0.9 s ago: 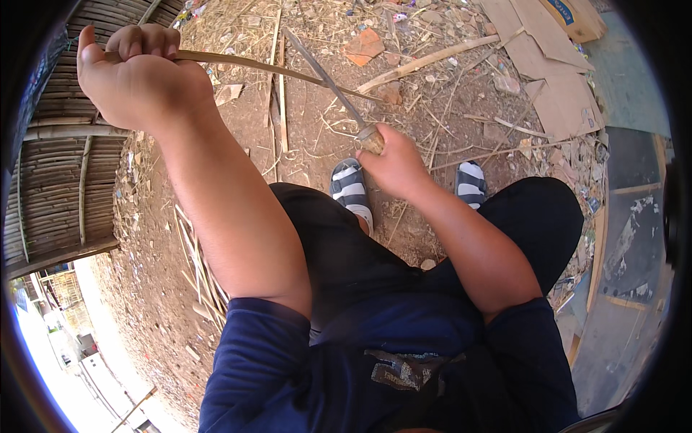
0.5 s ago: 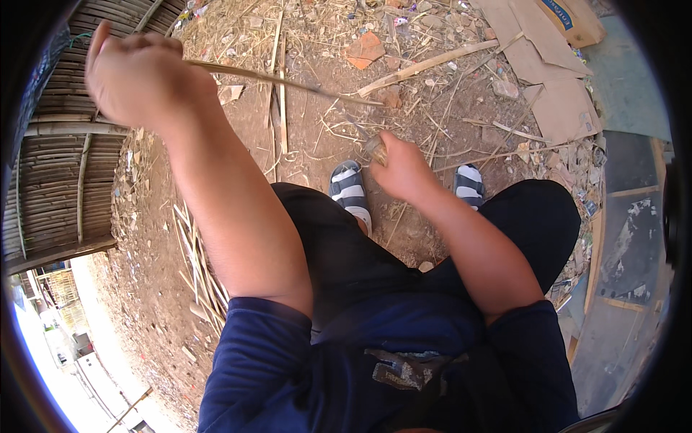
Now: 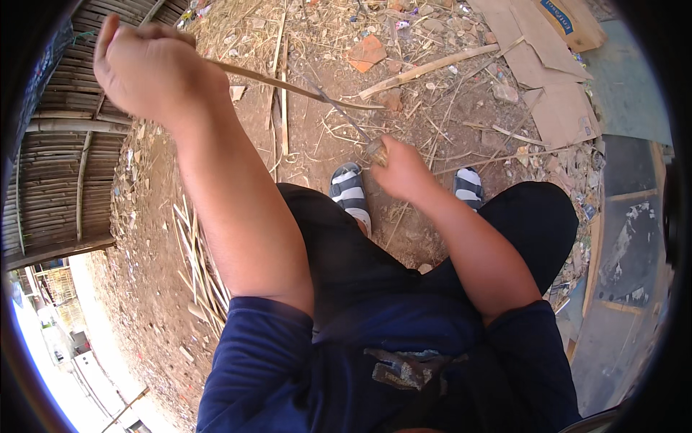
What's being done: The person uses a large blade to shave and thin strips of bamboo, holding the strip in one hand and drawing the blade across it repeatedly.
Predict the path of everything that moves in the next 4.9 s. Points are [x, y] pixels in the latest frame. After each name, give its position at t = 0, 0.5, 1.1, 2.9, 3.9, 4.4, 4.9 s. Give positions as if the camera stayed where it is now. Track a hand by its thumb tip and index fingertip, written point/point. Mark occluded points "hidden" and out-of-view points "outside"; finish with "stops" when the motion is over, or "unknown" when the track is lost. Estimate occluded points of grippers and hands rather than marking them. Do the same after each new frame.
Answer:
long thin bamboo strip: [277, 82] [277, 72] [281, 69] [280, 74] [284, 75] [293, 69] [294, 68]
large knife with wooden handle: [346, 116] [361, 69] [352, 96] [348, 109] [347, 110] [348, 98] [348, 92]
left hand: [129, 44]/[113, 21] [128, 44]/[111, 25] [132, 38]/[116, 14] [126, 39]/[117, 12] [127, 37]/[115, 15] [118, 12]/outside outside
right hand: [374, 160]/[382, 136] [379, 144]/[386, 127] [373, 153]/[380, 137] [365, 169]/[373, 155] [363, 164]/[372, 150] [361, 155]/[367, 138] [362, 154]/[370, 140]

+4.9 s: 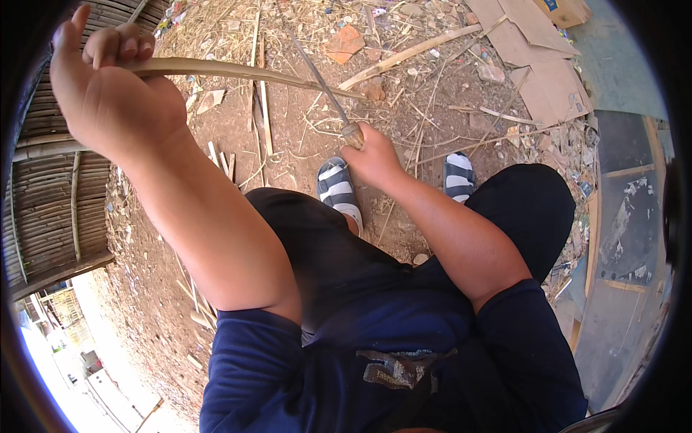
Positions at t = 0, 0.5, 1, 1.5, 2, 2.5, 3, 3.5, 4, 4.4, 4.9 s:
long thin bamboo strip: [251, 73] [252, 77] [247, 79] [235, 87] [240, 79] [239, 81] [243, 80] stops
large knife with wooden handle: [323, 87] [316, 92] [313, 85] [295, 85] [318, 85] [321, 93] [351, 110] [351, 112] [330, 104] [342, 107] [360, 115]
right hand: [344, 149]/[351, 134] [344, 152]/[350, 135] [346, 142]/[352, 123] [343, 141]/[346, 119] [351, 142]/[356, 123] [350, 147]/[356, 132] [362, 153]/[371, 142] [362, 156]/[369, 144] [350, 157]/[359, 141] [359, 153]/[364, 138] [368, 156]/[376, 147]

